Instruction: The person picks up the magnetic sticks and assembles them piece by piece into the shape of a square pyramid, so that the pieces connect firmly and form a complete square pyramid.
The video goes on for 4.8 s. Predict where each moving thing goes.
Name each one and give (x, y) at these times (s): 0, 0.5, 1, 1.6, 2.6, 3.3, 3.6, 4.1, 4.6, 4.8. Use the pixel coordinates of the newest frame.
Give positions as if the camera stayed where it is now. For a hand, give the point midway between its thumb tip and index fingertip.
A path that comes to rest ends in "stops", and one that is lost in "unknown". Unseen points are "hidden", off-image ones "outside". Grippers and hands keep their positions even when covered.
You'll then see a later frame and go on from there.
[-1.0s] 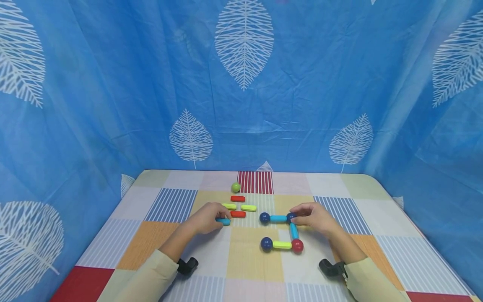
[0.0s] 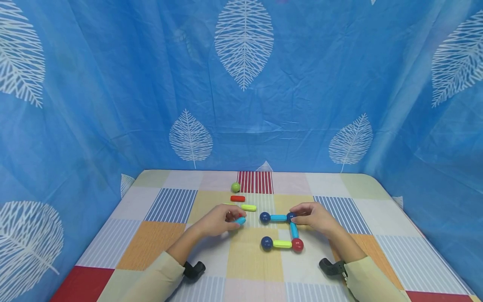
light blue magnetic stick: (239, 221) (248, 224) (255, 224) (262, 228) stops
left hand: (245, 223) (254, 221) (259, 222) (267, 227) (271, 228) (266, 223) (256, 217) (241, 208) (245, 214) (245, 216)

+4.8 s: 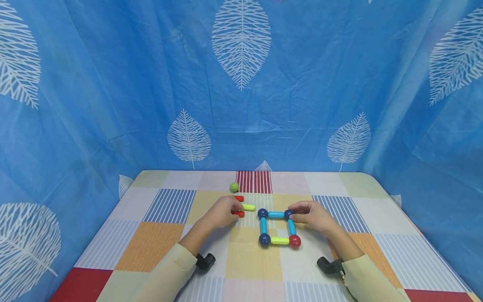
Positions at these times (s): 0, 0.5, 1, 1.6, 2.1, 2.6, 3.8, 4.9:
red magnetic stick: (239, 214) (239, 213) (243, 216) (249, 215) (258, 222) (265, 229) (268, 232) (280, 234)
left hand: (244, 216) (242, 217) (247, 220) (252, 219) (262, 225) (269, 232) (264, 214) (256, 222)
right hand: (290, 215) (291, 215) (291, 215) (290, 214) (290, 214) (290, 214) (292, 236) (296, 224)

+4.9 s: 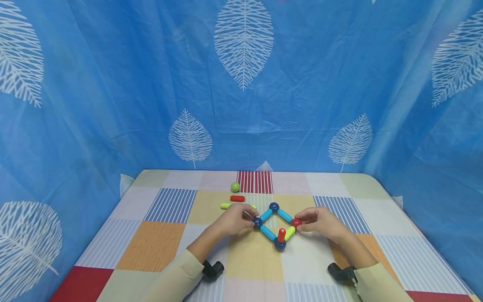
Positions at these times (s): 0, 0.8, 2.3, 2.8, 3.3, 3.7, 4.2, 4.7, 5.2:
red magnetic stick: (281, 235) (282, 235) (282, 235) (282, 235) (282, 235) (282, 235) (282, 235) (291, 235) (293, 235)
yellow-green magnetic stick: (227, 206) (227, 206) (235, 205) (243, 206) (252, 208) (257, 212) (258, 214) (262, 222) (262, 224)
left hand: (258, 222) (235, 205) (239, 206) (246, 208) (255, 210) (260, 213) (262, 215) (262, 224) (264, 209)
right hand: (298, 225) (297, 225) (297, 225) (297, 225) (297, 225) (297, 225) (297, 225) (297, 221) (298, 240)

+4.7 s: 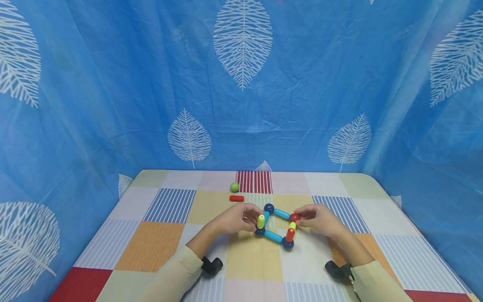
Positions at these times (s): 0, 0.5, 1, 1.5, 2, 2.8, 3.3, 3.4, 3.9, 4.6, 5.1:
light blue magnetic stick: (273, 237) (274, 237) (277, 239) (282, 235) stops
red magnetic stick: (291, 235) (292, 235) (296, 233) (295, 219) stops
yellow-green magnetic stick: (261, 221) (262, 223) (264, 228) (274, 234) stops
left hand: (262, 224) (263, 208) (265, 211) (256, 221) (255, 223) (249, 207) (252, 202) (253, 203) (252, 206) stops
right hand: (297, 221) (297, 240) (294, 241) (293, 227) stops

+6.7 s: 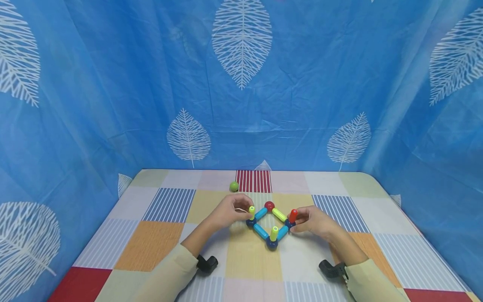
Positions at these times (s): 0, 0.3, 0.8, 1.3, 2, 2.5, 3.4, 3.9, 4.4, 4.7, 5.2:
light blue magnetic stick: (282, 232) (282, 232) (286, 225) (285, 222) (275, 213) stops
red magnetic stick: (293, 216) (293, 216) (291, 209) (290, 206) (267, 196) stops
yellow-green magnetic stick: (274, 233) (274, 233) (282, 232) (286, 231) (288, 212) stops
yellow-green magnetic stick: (251, 213) (251, 213) (253, 218) (254, 224) (271, 234) stops
left hand: (255, 213) (254, 215) (253, 210) (259, 205) (254, 221) (253, 223) (246, 205) (242, 199) (244, 200) (243, 202) (244, 204)
right hand: (291, 227) (290, 226) (297, 233) (287, 242) (288, 224) stops

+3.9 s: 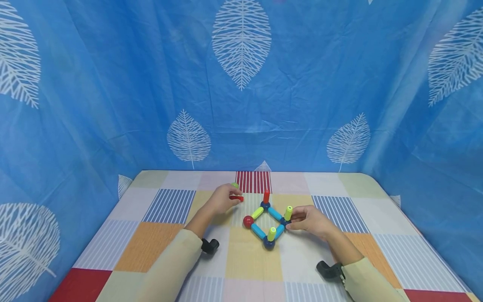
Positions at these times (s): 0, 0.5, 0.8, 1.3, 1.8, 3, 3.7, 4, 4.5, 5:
magnetic ball-and-stick frame: (266, 223) (266, 223) (266, 223) (266, 223) (267, 223) (267, 224) (267, 221) (265, 220) (256, 210) (255, 210)
light blue magnetic stick: (275, 214) (275, 214) (275, 214) (275, 214) (275, 214) (275, 214) (272, 211) (269, 209) (255, 200) (255, 199)
red magnetic stick: (266, 196) (266, 196) (266, 196) (266, 196) (266, 196) (266, 196) (261, 196) (259, 195) (243, 190) (243, 190)
yellow-green magnetic stick: (288, 213) (288, 213) (288, 213) (288, 213) (288, 213) (288, 213) (286, 207) (283, 205) (269, 191) (268, 190)
yellow-green magnetic stick: (272, 234) (272, 234) (272, 234) (272, 234) (272, 234) (272, 234) (278, 231) (278, 229) (273, 213) (271, 213)
red magnetic stick: (237, 198) (238, 199) (240, 202) (241, 201) (246, 198) (249, 213) (249, 216) (248, 217) (243, 212) (242, 213)
left hand: (242, 200) (244, 201) (243, 203) (244, 205) (250, 200) (253, 213) (251, 226) (250, 227) (245, 223) (245, 222)
right hand: (288, 225) (288, 224) (288, 224) (288, 224) (288, 224) (288, 224) (288, 233) (276, 238) (272, 226) (272, 225)

